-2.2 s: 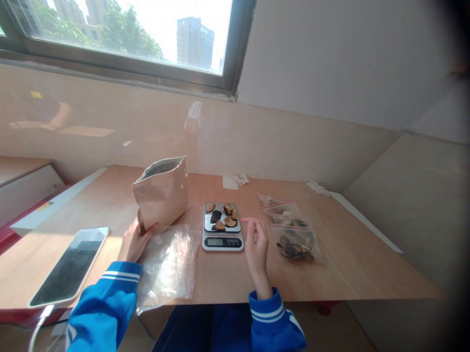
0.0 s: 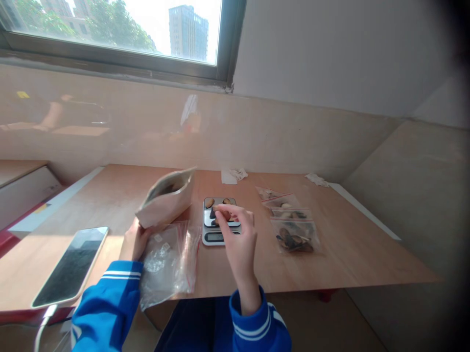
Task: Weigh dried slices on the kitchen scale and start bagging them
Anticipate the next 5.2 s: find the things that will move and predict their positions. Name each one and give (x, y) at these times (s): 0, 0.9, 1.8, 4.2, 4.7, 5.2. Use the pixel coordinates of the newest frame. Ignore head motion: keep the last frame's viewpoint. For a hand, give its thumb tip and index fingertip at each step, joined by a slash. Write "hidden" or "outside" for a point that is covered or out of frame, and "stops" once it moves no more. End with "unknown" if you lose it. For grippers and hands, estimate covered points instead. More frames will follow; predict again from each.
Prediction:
brown paper pouch: (167, 200) (155, 189) (156, 189) (176, 225) (156, 188) (158, 189)
right hand: (220, 215)/(218, 210) (242, 228)/(234, 223) (249, 238)/(241, 237) (181, 240)/(166, 242) (236, 199)/(226, 202) (223, 205)/(221, 205)

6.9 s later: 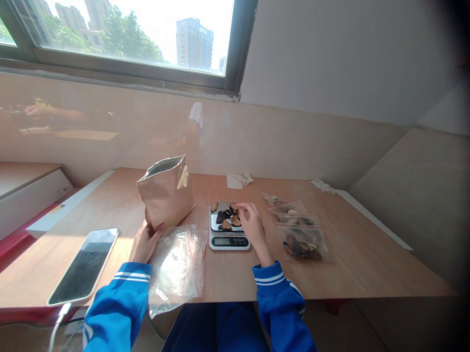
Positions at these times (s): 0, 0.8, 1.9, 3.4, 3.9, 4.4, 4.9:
right hand: (242, 211)/(235, 208) (258, 234)/(254, 225) (244, 232)/(238, 225) (253, 240)/(245, 234) (253, 240)/(244, 237) (242, 234)/(239, 227) (242, 233)/(241, 229)

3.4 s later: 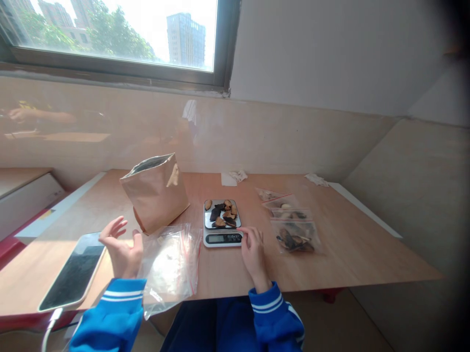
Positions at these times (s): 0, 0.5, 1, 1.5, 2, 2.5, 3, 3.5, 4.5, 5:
brown paper pouch: (156, 193) (156, 193) (156, 193) (156, 193) (156, 193) (156, 193) (156, 193) (166, 206) (182, 230) (183, 232)
long dark dried slice: hidden (232, 222) (233, 225) (233, 226) (231, 228) (232, 236) (252, 232) (257, 236) stops
left hand: (141, 229)/(122, 218) (189, 266)/(182, 244) (188, 263)/(183, 244) (186, 263)/(184, 244) (185, 262)/(186, 244) (180, 259)/(181, 253) (158, 241)/(141, 227) unknown
right hand: (247, 236)/(238, 231) (246, 237)/(237, 234) (235, 231)/(232, 224) (236, 230)/(235, 226) (243, 231)/(242, 225) (239, 233)/(239, 231) (249, 237)/(250, 228) (256, 239)/(251, 229) unknown

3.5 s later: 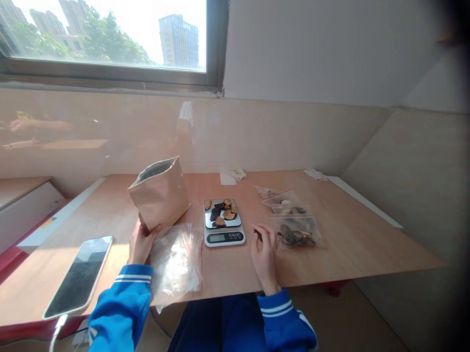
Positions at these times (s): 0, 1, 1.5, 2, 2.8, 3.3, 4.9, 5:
brown paper pouch: (165, 209) (184, 232) (184, 234) (182, 231) (159, 196) (158, 195) (150, 196) (149, 197)
small dark dried slice: hidden hidden hidden hidden (235, 225) (260, 218) hidden hidden

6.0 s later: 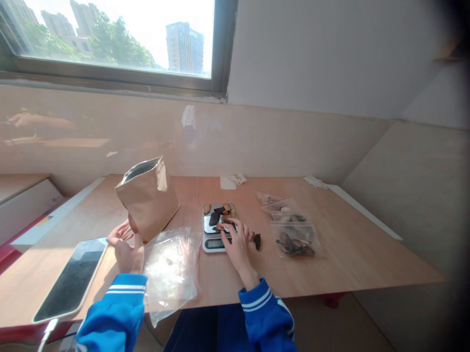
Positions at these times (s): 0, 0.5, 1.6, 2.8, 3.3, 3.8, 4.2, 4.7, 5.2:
clear zip bag: (172, 270) (172, 270) (172, 270) (172, 270) (172, 270) (172, 270) (172, 270) (173, 260) (193, 270)
long dark dried slice: (257, 241) (257, 241) (221, 229) stops
small dark dried slice: hidden (249, 236) (249, 236) (251, 233) (214, 230) stops
tan dried slice with dark rim: (219, 228) (254, 224) stops
left hand: (142, 230)/(124, 225) (141, 230)/(125, 225) (144, 232)/(125, 227) (143, 232)/(124, 228) (144, 231)/(125, 227) (131, 240)/(118, 230) (180, 263)/(171, 248) (182, 260)/(188, 245) (199, 270)/(201, 243)
right hand: (225, 231)/(221, 226) (264, 223)/(260, 217) (223, 228)/(215, 225) (252, 236)/(251, 230) (210, 229)/(213, 228) (233, 243)/(230, 242) (233, 246)/(229, 246) (227, 249)/(221, 253) (214, 263)/(201, 271)

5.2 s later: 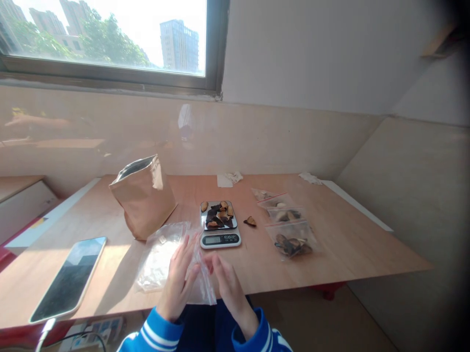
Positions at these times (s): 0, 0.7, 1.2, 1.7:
clear zip bag: (189, 266) (192, 231) (180, 221) (181, 223)
left hand: (196, 266)/(197, 239) (169, 225)/(181, 213) (162, 217)/(170, 206) (163, 220)/(173, 213)
right hand: (210, 258)/(198, 267) (231, 252)/(219, 253) (238, 216)/(236, 212) (224, 206)/(226, 201)

